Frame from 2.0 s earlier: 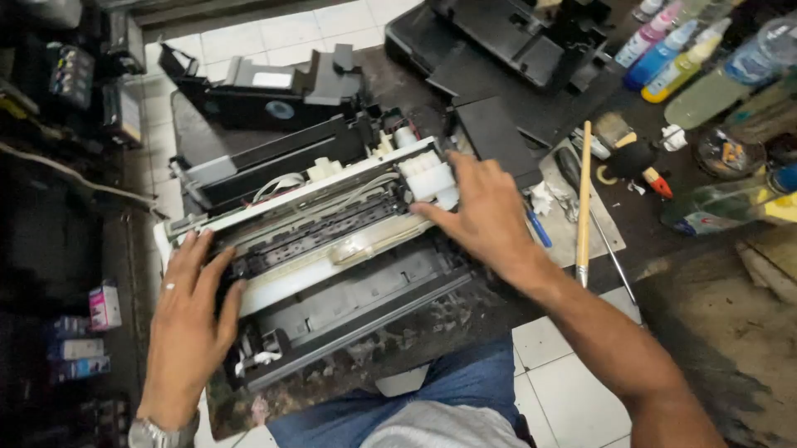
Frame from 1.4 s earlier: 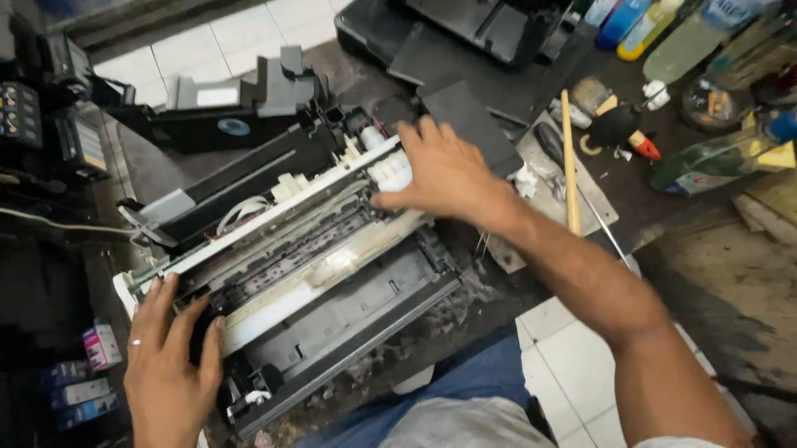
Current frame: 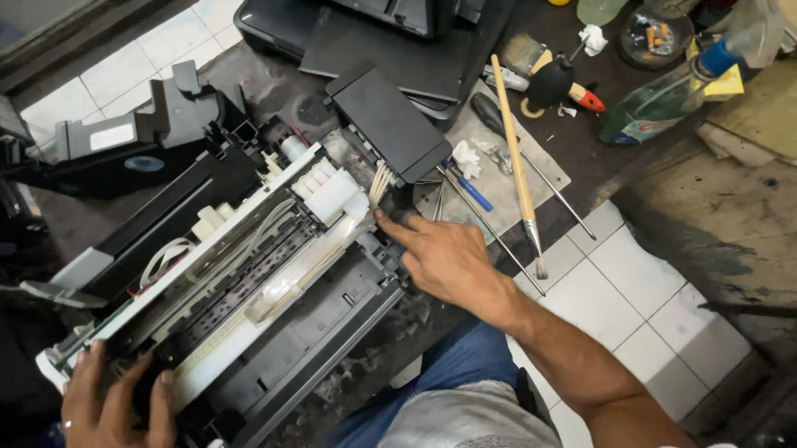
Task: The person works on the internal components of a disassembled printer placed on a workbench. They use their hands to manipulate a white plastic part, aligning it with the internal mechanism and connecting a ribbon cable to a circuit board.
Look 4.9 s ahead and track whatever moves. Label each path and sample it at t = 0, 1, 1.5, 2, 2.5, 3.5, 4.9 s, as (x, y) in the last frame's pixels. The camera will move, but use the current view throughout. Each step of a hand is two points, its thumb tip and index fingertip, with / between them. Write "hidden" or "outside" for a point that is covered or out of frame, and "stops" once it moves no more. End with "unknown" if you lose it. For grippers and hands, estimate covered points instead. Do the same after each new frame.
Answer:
left hand: (163, 373)/(144, 359) (227, 381)/(212, 374) (224, 375)/(207, 365) (226, 369)/(210, 358) (230, 374)/(203, 350) (217, 397)/(189, 345) (229, 377)/(202, 350)
right hand: (413, 246)/(377, 213) (311, 298)/(289, 280) (327, 286)/(311, 269) (318, 285)/(310, 274) (314, 301)/(288, 277) (287, 347)/(237, 302) (291, 338)/(259, 273)

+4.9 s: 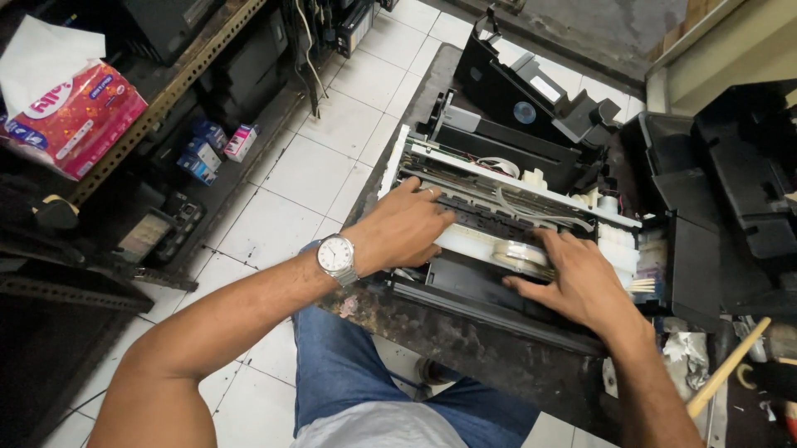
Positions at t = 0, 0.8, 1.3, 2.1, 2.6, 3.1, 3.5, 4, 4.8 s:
left hand: (435, 252)/(445, 223) (439, 247)/(444, 220) (403, 205)/(403, 186) (431, 171)/(427, 188) (435, 170)/(427, 184) (441, 174)/(435, 184) (431, 179)/(427, 187) (428, 217)/(454, 184) (431, 212)/(448, 188)
right hand: (509, 285)/(532, 235) (526, 281)/(551, 233) (595, 327)/(600, 322) (581, 338)/(574, 325) (560, 275)/(565, 265) (469, 193)/(486, 192) (472, 189)/(485, 187) (479, 189)/(480, 183) (475, 183)/(479, 180)

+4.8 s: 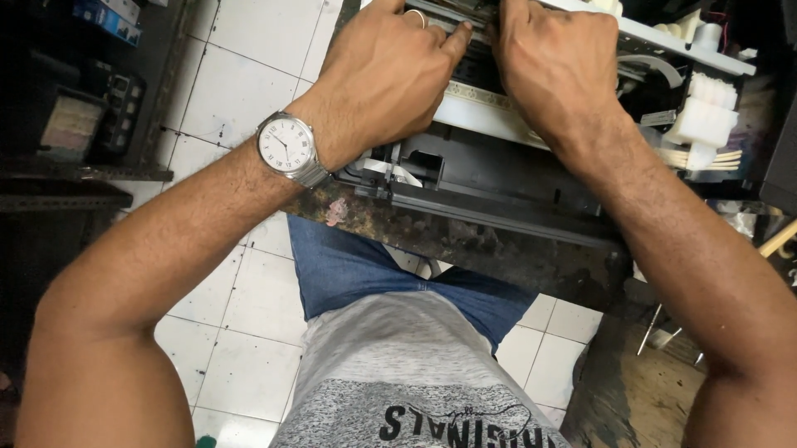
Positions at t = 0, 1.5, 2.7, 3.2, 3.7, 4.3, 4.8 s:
left hand: (440, 67)/(467, 19) (436, 77)/(478, 13) (420, 60)/(435, 17) (459, 62)/(482, 10) (426, 60)/(421, 43) (478, 51)/outside (456, 53)/outside

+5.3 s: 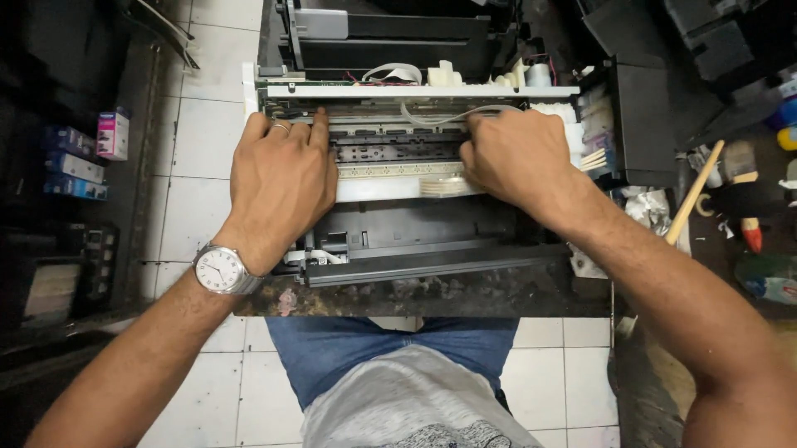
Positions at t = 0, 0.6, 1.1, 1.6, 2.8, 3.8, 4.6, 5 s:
white flat ribbon cable: (448, 118) (448, 118) (448, 118) (448, 118) (431, 112) (426, 113) (431, 117) (424, 114)
left hand: (328, 153)/(324, 117) (331, 155)/(316, 169) (379, 265)/(381, 244) (482, 197)/(507, 179) (407, 103)/(412, 108) (408, 103)/(407, 109) (408, 121)/(410, 105) (409, 120)/(409, 107)
right hand: (473, 147)/(478, 142) (522, 112)/(535, 130) (586, 239)/(579, 274) (447, 211)/(422, 133) (446, 108)/(442, 109) (442, 115)/(431, 113) (432, 134)/(441, 107) (429, 122)/(435, 109)

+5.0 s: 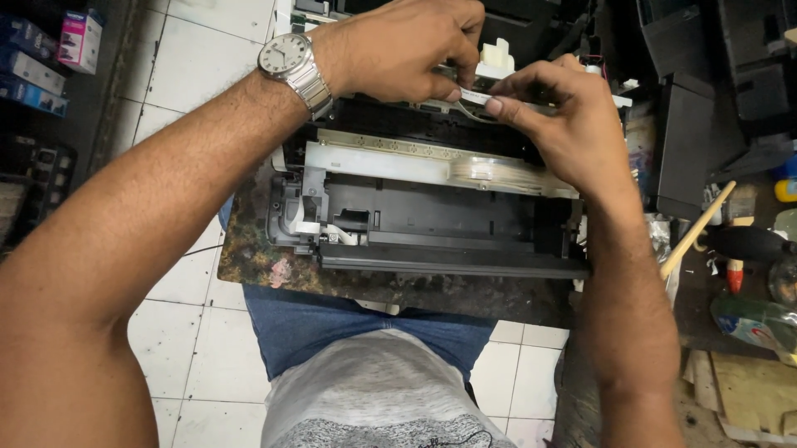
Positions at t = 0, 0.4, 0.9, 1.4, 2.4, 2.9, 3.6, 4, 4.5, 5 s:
white flat ribbon cable: (477, 97) (487, 97) (469, 99) (478, 96) (486, 101) (481, 99) (486, 100) (508, 100) (526, 104) (488, 97)
left hand: (460, 100)/(463, 86) (458, 98)/(464, 85) (462, 103)/(463, 85) (463, 99)/(464, 82) (478, 100)/(455, 80) (452, 84)/(463, 81) (465, 95)/(461, 81) (465, 95)/(462, 83) (464, 97)/(457, 86) (459, 100)/(457, 86)
right hand: (486, 108)/(495, 94) (511, 99)/(501, 79) (464, 101)/(487, 100) (498, 100)/(492, 100) (499, 102)/(485, 102) (502, 102)/(487, 98) (499, 106)/(490, 94) (533, 110)/(534, 89) (560, 117)/(563, 96) (488, 102)/(494, 72)

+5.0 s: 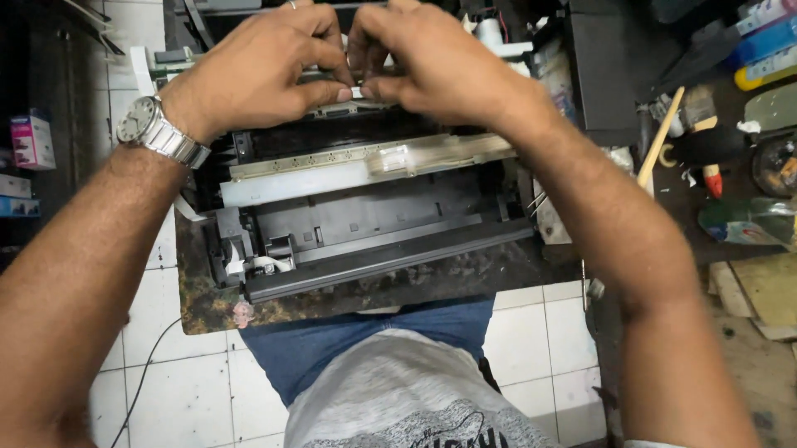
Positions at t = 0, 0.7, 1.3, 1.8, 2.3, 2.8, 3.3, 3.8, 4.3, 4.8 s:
white flat ribbon cable: (357, 92) (393, 91) (355, 96) (381, 94) (397, 92) (405, 91) (407, 92) (400, 94) (378, 88) (367, 91)
left hand: (349, 99)/(346, 86) (349, 97)/(347, 86) (347, 101)/(350, 88) (351, 98)/(347, 91) (350, 98)/(348, 90) (350, 98)/(348, 90) (348, 100)/(346, 92) (347, 98)/(344, 87) (342, 88)/(352, 86) (342, 82)/(349, 89)
right hand: (376, 94)/(366, 64) (438, 90)/(443, 62) (365, 94)/(363, 60) (413, 94)/(415, 65) (435, 93)/(447, 64) (466, 84)/(475, 65) (470, 87)/(478, 65) (461, 90)/(463, 67) (402, 79)/(419, 76) (386, 115)/(382, 95)

